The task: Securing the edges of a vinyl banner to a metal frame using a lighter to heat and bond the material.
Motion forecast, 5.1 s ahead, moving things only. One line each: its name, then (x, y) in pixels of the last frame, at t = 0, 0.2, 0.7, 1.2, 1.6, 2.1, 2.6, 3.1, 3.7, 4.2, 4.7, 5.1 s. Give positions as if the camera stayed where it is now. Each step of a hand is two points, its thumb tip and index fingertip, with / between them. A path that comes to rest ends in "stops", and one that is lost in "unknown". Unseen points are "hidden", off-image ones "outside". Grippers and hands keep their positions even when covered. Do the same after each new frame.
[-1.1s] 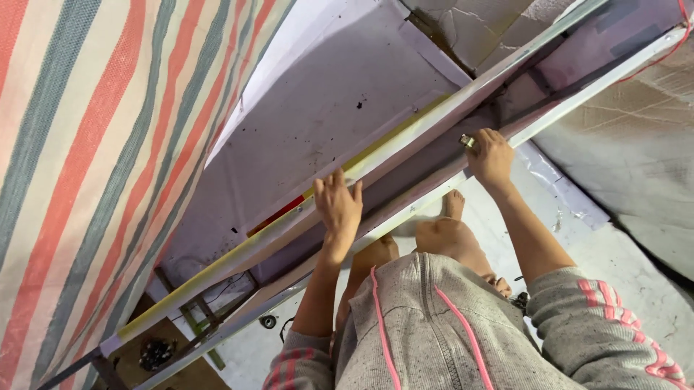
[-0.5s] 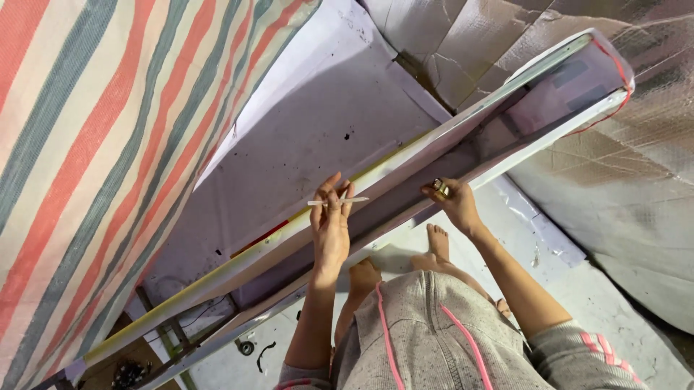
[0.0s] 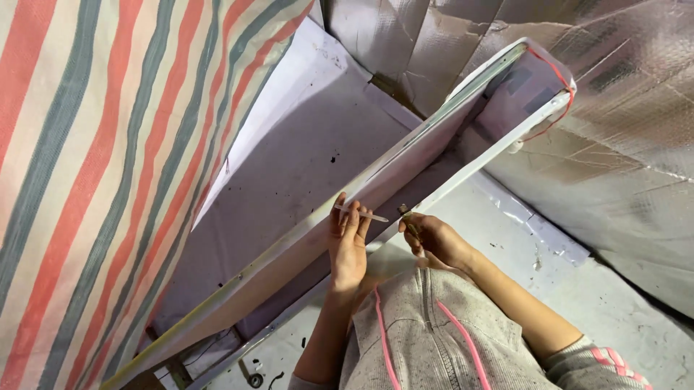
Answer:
translucent glue stick: (361, 213) (363, 209) (376, 219) (376, 220) (380, 223) (379, 224) (379, 224) (379, 223) (378, 223) (370, 221) (342, 240) (323, 249)
gold lighter: (410, 222) (414, 220) (422, 228) (418, 231) (416, 231) (412, 231) (415, 232) (412, 231) (412, 230) (415, 220) (388, 168) (377, 151)
left hand: (353, 209)/(346, 195) (351, 207)/(341, 193) (361, 220)/(360, 215) (359, 224)/(358, 223) (366, 224)/(363, 227) (365, 226)/(360, 229) (366, 226)/(361, 229) (369, 226)/(362, 230) (368, 226)/(363, 228) (359, 227)/(355, 227) (333, 250)/(332, 249) (316, 257)/(314, 256)
right hand: (408, 215)/(404, 228) (412, 212)/(401, 217) (421, 201)/(426, 240) (412, 214)/(423, 240) (410, 210)/(418, 239) (411, 211)/(413, 240) (412, 212)/(415, 240) (411, 213)/(413, 240) (410, 211)/(411, 238) (413, 197)/(413, 223) (381, 162)/(365, 149) (384, 149)/(369, 148)

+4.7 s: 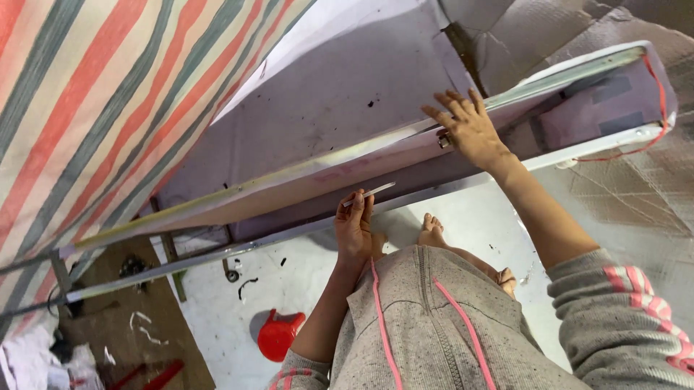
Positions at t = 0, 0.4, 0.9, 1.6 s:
translucent glue stick: (370, 193) (347, 195) (380, 149) (389, 110)
gold lighter: (445, 139) (439, 118) (443, 95) (430, 95)
left hand: (358, 199)/(356, 198) (338, 199)/(336, 198) (371, 148)/(369, 148) (382, 110)/(387, 110)
right hand: (439, 130)/(429, 110) (447, 119)/(432, 111) (442, 102)/(434, 96) (424, 96)/(425, 90)

